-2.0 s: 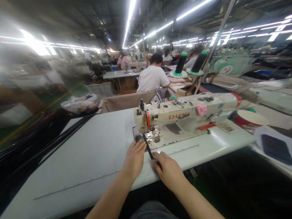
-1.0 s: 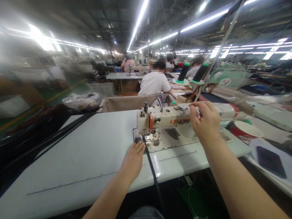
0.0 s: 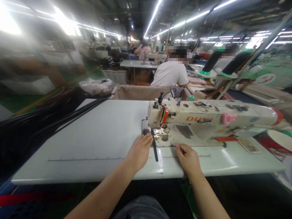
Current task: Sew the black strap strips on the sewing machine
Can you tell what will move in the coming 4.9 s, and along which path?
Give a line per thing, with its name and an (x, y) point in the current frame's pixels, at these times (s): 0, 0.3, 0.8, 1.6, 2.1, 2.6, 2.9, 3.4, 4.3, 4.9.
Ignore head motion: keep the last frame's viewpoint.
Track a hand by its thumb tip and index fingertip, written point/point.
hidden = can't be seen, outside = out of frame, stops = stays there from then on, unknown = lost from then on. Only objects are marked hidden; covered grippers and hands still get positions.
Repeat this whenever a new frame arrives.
black strap strip: (154, 145) (153, 138) (151, 134) (150, 130) (148, 120) (146, 110) (139, 114) (136, 119) (132, 142) (148, 167)
small metal thread snips: (182, 150) (182, 151) (181, 150) (181, 150) (181, 149) (181, 150) (181, 149) (181, 149) (185, 152) outside
left hand: (146, 145)/(153, 138) (146, 146)/(154, 138) (147, 143)/(153, 136) (145, 137)/(152, 134) (150, 126)/(154, 123) (150, 126)/(154, 124) (148, 131)/(149, 130) (147, 135)/(149, 134) (152, 151)/(153, 141) (154, 154)/(153, 147)
right hand: (176, 144)/(180, 154) (176, 144)/(181, 155) (176, 144)/(180, 154) (176, 144)/(180, 154) (176, 144)/(179, 154) (176, 144)/(179, 154) (176, 144)/(179, 154) (176, 144)/(180, 154) (180, 145)/(185, 156) (246, 208)/(240, 206)

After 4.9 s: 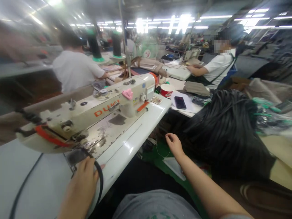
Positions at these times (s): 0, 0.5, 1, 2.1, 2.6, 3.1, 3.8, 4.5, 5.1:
black strap strip: (100, 182) (98, 183) (99, 180) (105, 178) (103, 177) (105, 174) (106, 165) (81, 150) (50, 130)
black strap strip: hidden (201, 122) (195, 129) (187, 128) (183, 130) (168, 132) (131, 152) (122, 153) (119, 158)
small metal thread snips: (171, 139) (195, 127) (193, 136) (189, 135) (184, 135) (169, 134) (131, 158) (124, 157) hidden
left hand: (99, 165)/(95, 159) (99, 166)/(95, 160) (99, 165)/(97, 161) (98, 165)/(98, 160) (92, 167)/(96, 158) (91, 167)/(95, 157) (90, 166)/(97, 157) (94, 163)/(96, 156) (88, 159)/(91, 153)
right hand: (166, 135)/(166, 136) (189, 126)/(192, 127) (189, 132)/(188, 133) (181, 131)/(177, 135) (174, 132)/(174, 137) (164, 129)/(162, 133) (130, 162)/(130, 155) (122, 160)/(125, 157) (119, 164)/(122, 161)

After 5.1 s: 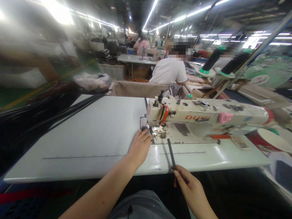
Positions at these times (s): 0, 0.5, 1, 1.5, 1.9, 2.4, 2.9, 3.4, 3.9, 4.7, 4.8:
black strap strip: (146, 106) (147, 104) (146, 108) (146, 112) (146, 113) (142, 107) (126, 116) (121, 121) (119, 125) outside outside
black strap strip: (174, 164) (170, 163) (158, 156) (155, 149) (154, 146) (153, 139) (152, 136) (152, 136) (151, 138) (151, 135) (151, 135)
small metal thread snips: hidden hidden (162, 158) (159, 151) (158, 151) (162, 149) (144, 145) (134, 143) (151, 150) (154, 153) (154, 154)
right hand: (174, 170)/(171, 168) (170, 169)/(167, 168) (160, 158)/(155, 148) (156, 151)/(154, 143) (156, 150)/(154, 142) (157, 146)/(157, 140) (144, 139)/(141, 147) (134, 138)/(132, 146) (152, 150)/(151, 141) (154, 150)/(154, 141) (154, 150)/(154, 140)

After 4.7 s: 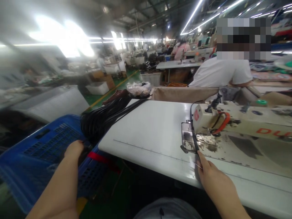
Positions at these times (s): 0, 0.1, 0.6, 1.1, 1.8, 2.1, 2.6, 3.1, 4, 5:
black strap strip: (86, 152) (87, 150) (94, 141) hidden hidden hidden hidden hidden hidden hidden
black strap strip: (196, 145) (196, 145) (197, 147) (198, 149) (203, 176) (202, 168) (199, 156) (198, 145) (190, 110) (187, 113)
small metal thread snips: (199, 167) (199, 167) (200, 169) (197, 170) (214, 171) (216, 172) (218, 171) (218, 171) (218, 173) (219, 174)
right hand: (199, 163)/(199, 152) (199, 162)/(199, 151) (200, 163)/(198, 152) (200, 167)/(198, 154) (207, 164)/(201, 163) (208, 165)/(202, 164) (210, 165)/(204, 165) (210, 164)/(204, 164) (209, 165)/(203, 165) (210, 166)/(205, 167)

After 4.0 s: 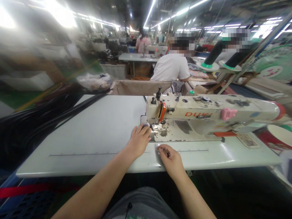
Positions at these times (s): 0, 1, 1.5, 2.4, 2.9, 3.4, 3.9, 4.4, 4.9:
black strap strip: (146, 102) (144, 105) (141, 105) (135, 107) (135, 108) (132, 109) (132, 117) (136, 123) (131, 135)
small metal thread snips: (166, 153) (166, 153) (166, 153) (166, 153) (165, 152) (166, 153) (166, 153) (166, 154) (181, 164)
left hand: (148, 137)/(152, 131) (149, 122)/(153, 120) (148, 124)/(151, 121) (144, 120)/(145, 121) (146, 124)/(148, 124) (147, 124)/(149, 125) (146, 133)/(148, 130) (152, 137)/(152, 133) (151, 147)/(150, 136)
right hand: (160, 148)/(156, 150) (161, 149)/(158, 150) (160, 148)/(157, 150) (160, 149)/(157, 151) (160, 149)/(157, 150) (160, 149)/(157, 150) (160, 149)/(157, 150) (160, 150)/(157, 151) (172, 158)/(167, 160)

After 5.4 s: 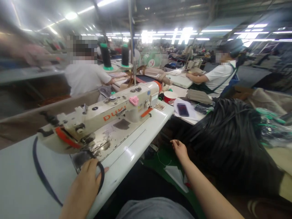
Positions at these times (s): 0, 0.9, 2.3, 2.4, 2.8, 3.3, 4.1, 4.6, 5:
black strap strip: (101, 176) (101, 180) (105, 177) (105, 177) (109, 179) (109, 176) (96, 160) (89, 153) (88, 152)
black strap strip: hidden (181, 150) (179, 139) (177, 138) (152, 140) (145, 153) (119, 151) stops
small metal thread snips: (177, 143) (173, 159) (177, 140) (175, 139) (157, 150) (150, 156) (125, 150) stops
left hand: (104, 166)/(98, 160) (102, 167)/(100, 160) (97, 168)/(98, 160) (96, 169)/(98, 160) (95, 169)/(99, 160) (96, 167)/(99, 159) (95, 165)/(99, 158) stops
right hand: (172, 137)/(171, 142) (168, 158)/(171, 158) (171, 139)/(170, 142) (170, 136)/(169, 140) (150, 150)/(149, 151) (142, 159)/(144, 161) (117, 153)/(118, 148) stops

